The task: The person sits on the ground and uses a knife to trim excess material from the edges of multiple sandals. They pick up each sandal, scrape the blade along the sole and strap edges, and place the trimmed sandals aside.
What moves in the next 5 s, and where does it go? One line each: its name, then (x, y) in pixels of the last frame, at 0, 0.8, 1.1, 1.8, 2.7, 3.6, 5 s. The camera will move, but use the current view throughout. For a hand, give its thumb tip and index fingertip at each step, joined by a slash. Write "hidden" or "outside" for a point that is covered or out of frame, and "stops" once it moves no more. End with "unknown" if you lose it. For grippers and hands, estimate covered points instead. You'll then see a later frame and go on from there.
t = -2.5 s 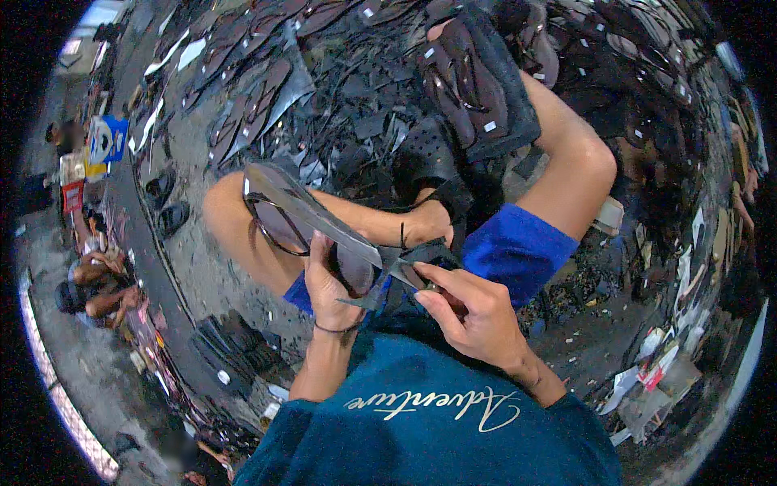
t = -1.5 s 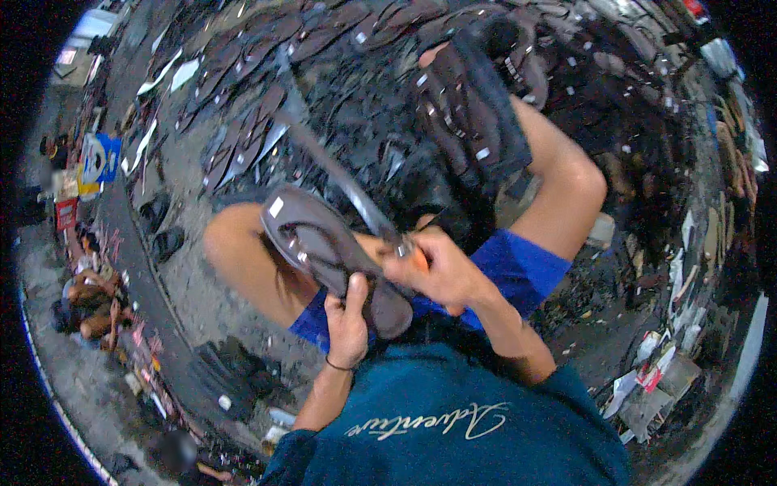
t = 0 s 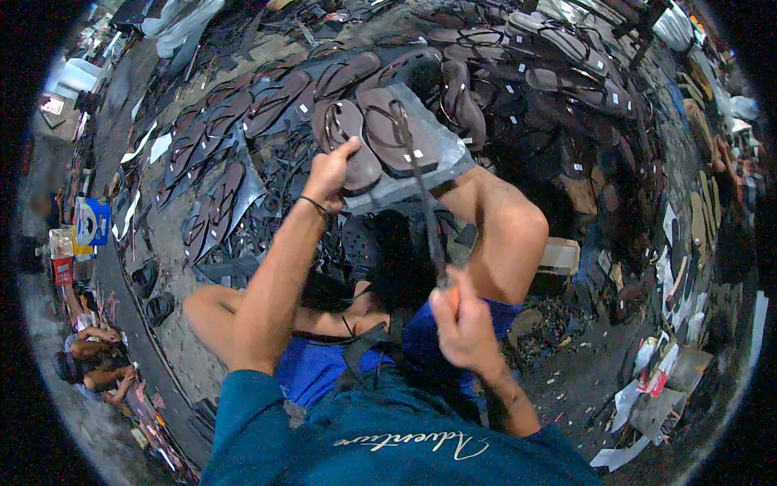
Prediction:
long knife with orange handle: (431, 231) (404, 228) (402, 223) hidden (299, 361) (226, 273) (325, 384)
brown flip-flop sandal: (346, 143) (355, 170) (360, 174) (367, 183) (253, 329) (252, 358) (261, 409)
brown flip-flop sandal: (397, 131) (404, 153) (410, 160) (420, 163) (411, 185) stops
left hand: (357, 140)/(360, 154) (361, 164)/(370, 182) (368, 167)/(378, 186) (382, 181)/(389, 197) (245, 359)/(272, 350) (194, 320)/(201, 307) (249, 395)/(249, 363)
right hand: (436, 290)/(448, 265) (403, 257)/(418, 253) (398, 242)/(409, 238) (397, 205)/(400, 186) (364, 381)/(348, 361) (297, 339)/(287, 311) (404, 394)/(393, 372)

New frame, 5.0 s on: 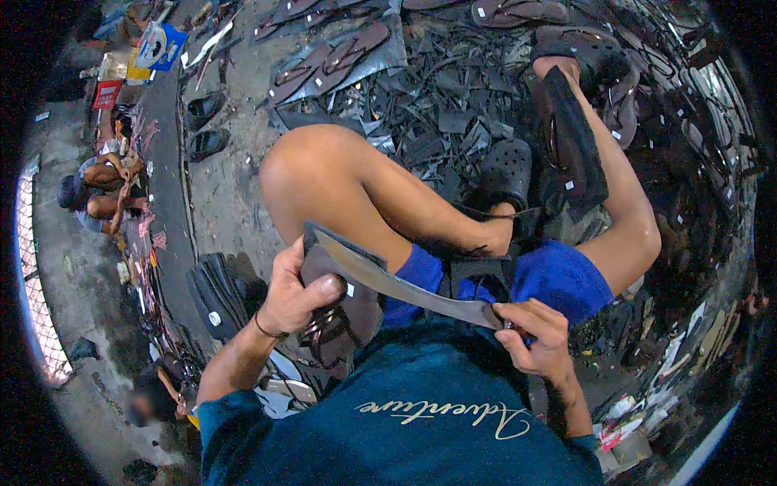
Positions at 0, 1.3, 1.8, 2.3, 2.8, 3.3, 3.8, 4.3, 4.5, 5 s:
long knife with orange handle: (413, 293) (467, 218) (428, 213) (386, 212) (454, 102) (404, 275) (385, 265) (370, 164) (411, 177) (465, 196)
brown flip-flop sandal: (340, 304) (377, 172) (382, 225) (360, 223) (409, 253) (345, 288) (372, 306) (356, 219) (343, 199) (434, 207)
left hand: (335, 283)/(340, 238) (370, 159)/(391, 136) (379, 234)/(391, 212) (348, 247)/(362, 239) (407, 297)/(401, 256) (314, 216)/(341, 198) (377, 285)/(388, 253) (427, 322)/(429, 250) (371, 258)/(402, 231) (432, 184)/(457, 189)
right hand: (494, 335)/(497, 308) (496, 297)/(508, 262) (462, 267)/(468, 242) (445, 266)/(450, 242) (436, 167)/(435, 174) (467, 322)/(471, 296) (497, 318)/(497, 282) (444, 247)/(467, 133) (450, 232)/(487, 149) (498, 297)/(533, 259)

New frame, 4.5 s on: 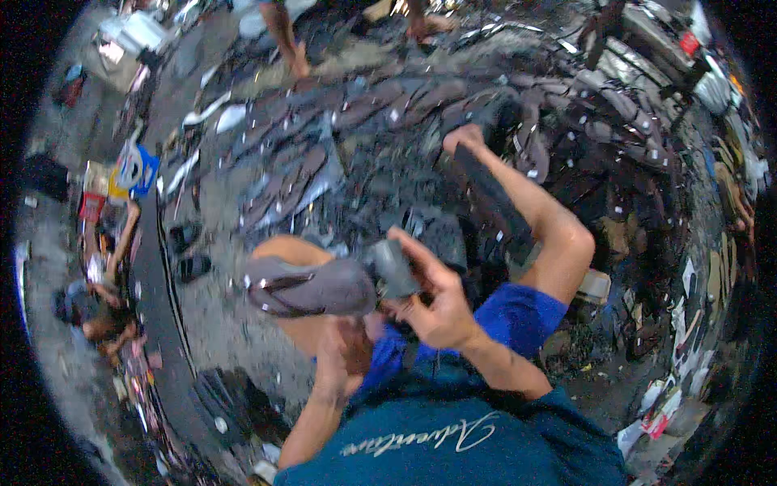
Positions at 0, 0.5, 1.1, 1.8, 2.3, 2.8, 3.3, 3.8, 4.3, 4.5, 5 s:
long knife with orange handle: (352, 263) (406, 273) (392, 321) (370, 338) (555, 177) (585, 272) (606, 293) (600, 300) (559, 306) (610, 288) (349, 225)
brown flip-flop sandal: (311, 287) (383, 286) (343, 302) (332, 313) (484, 171) hidden hidden hidden hidden hidden hidden
brown flip-flop sandal: (486, 200) (486, 200) (486, 200) (486, 200) (479, 197) (474, 194) (393, 211) (377, 225) (381, 212) (347, 240) (381, 326)
left hand: (338, 326)/(360, 307) (376, 269)/(399, 269) (337, 292)/(355, 282) (327, 324)/(352, 321) (465, 158)/(480, 154) (479, 199)/(469, 204) (393, 224)/(399, 227) (392, 202)/(353, 176) (361, 175)/(360, 172) (302, 192)/(304, 183) (357, 291)/(349, 271)
right hand: (389, 296)/(401, 232) (455, 342)/(476, 304) (455, 368)/(459, 345) (418, 363)/(410, 344) (531, 223)/(525, 211) (575, 297)/(567, 300) (586, 326)/(598, 317) (571, 329)/(588, 317) (548, 342)/(563, 325) (584, 327)/(568, 318) (396, 296)/(411, 286)

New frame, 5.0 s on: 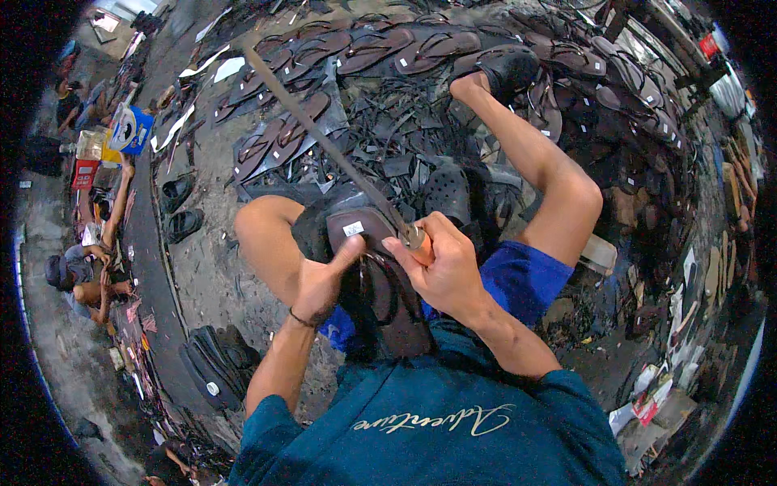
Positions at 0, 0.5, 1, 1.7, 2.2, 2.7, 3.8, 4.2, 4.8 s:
long knife with orange handle: (346, 164) (379, 311) (350, 210) (361, 301) (326, 175) (426, 155) (357, 241) (342, 243) hidden
brown flip-flop sandal: (379, 279) (321, 305) (341, 309) (333, 343) (305, 248) (342, 177) (327, 251) (330, 260) (334, 265)
left hand: (353, 238)/(345, 217) (272, 240)/(280, 236) (304, 250)/(300, 228) (336, 321)/(337, 282) (330, 370)/(328, 330) (337, 183)/(348, 161) (332, 265)/(343, 254) (330, 274)/(346, 263) (337, 288)/(342, 268)
right hand: (398, 244)/(415, 233) (437, 344)/(436, 321) (365, 211)/(359, 193) (446, 322)/(438, 297) (389, 261)/(400, 196) (457, 230)/(464, 206) (428, 294)/(412, 264) (411, 292)/(396, 267) (338, 162)/(337, 167)

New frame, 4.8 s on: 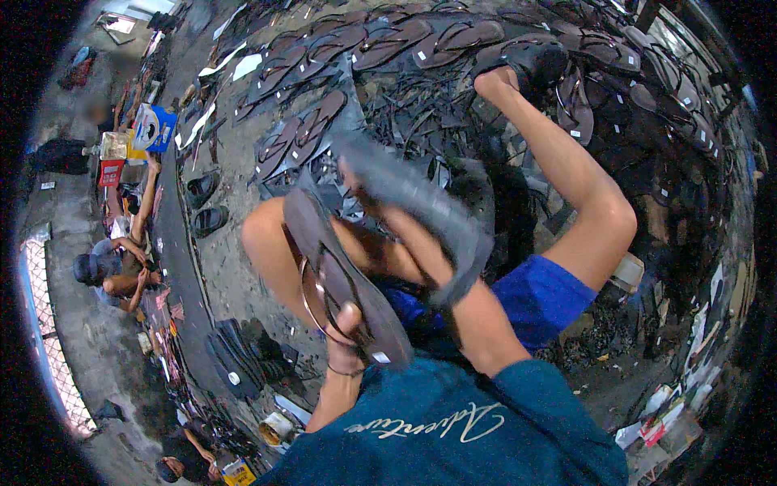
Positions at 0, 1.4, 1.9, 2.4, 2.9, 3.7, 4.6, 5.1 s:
long knife with orange handle: hidden (338, 296) (312, 288) (332, 224) (406, 263) (384, 298) (408, 189) (480, 207)
brown flip-flop sandal: (344, 279) (334, 338) (325, 334) (310, 266) (331, 231) (341, 274) (349, 260) (339, 295)
left hand: (342, 306)/(351, 283) (296, 291)/(305, 274) (327, 313)/(334, 288) (322, 347)/(315, 315) (325, 221)/(349, 209) (337, 281)/(359, 274) (388, 295)/(377, 273) (290, 248)/(304, 234)
right hand: (344, 176)/(346, 179) (417, 322)/(410, 288) (394, 311)/(378, 275) (373, 266)/(354, 229) (456, 313)/(464, 286) (430, 335)/(433, 312) (433, 238)/(429, 229) (491, 258)/(488, 236)

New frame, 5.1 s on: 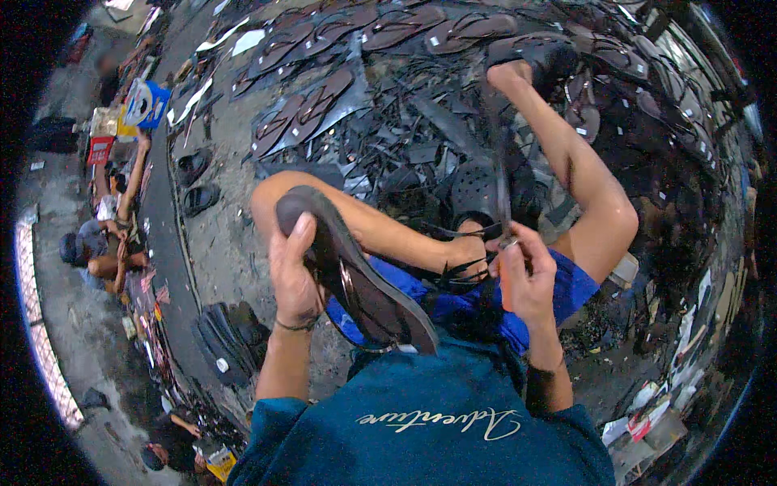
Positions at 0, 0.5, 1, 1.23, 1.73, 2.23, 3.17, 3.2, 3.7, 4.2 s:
long knife with orange handle: (501, 194) (412, 326) (368, 292) (372, 214) (643, 169) (555, 163) (476, 147) (470, 147) (472, 113) (430, 200)
brown flip-flop sandal: (354, 273) (374, 315) (378, 317) (388, 320) (565, 143) hidden hidden hidden hidden hidden
pair of brown flip-flops on a rubber sheet: (303, 112) (303, 112) (303, 112) (303, 112) (303, 112) (308, 109) (402, 100) (398, 100) (406, 119) (353, 161)
left hand: (305, 219)/(320, 206) (349, 274)/(341, 246) (335, 278)/(327, 254) (363, 283)/(355, 251) (414, 141)/(404, 128) (326, 106)/(313, 105) (384, 170)/(394, 134) (385, 167)/(392, 134) (420, 235)/(413, 186) (391, 237)/(380, 193)
right hand: (509, 246)/(507, 224) (475, 353)/(467, 331) (427, 328)/(427, 296) (410, 252)/(409, 225) (589, 232)/(590, 212) (520, 206)/(516, 210) (465, 190)/(467, 188) (458, 187)/(462, 187) (440, 142)/(452, 144) (451, 246)/(458, 233)

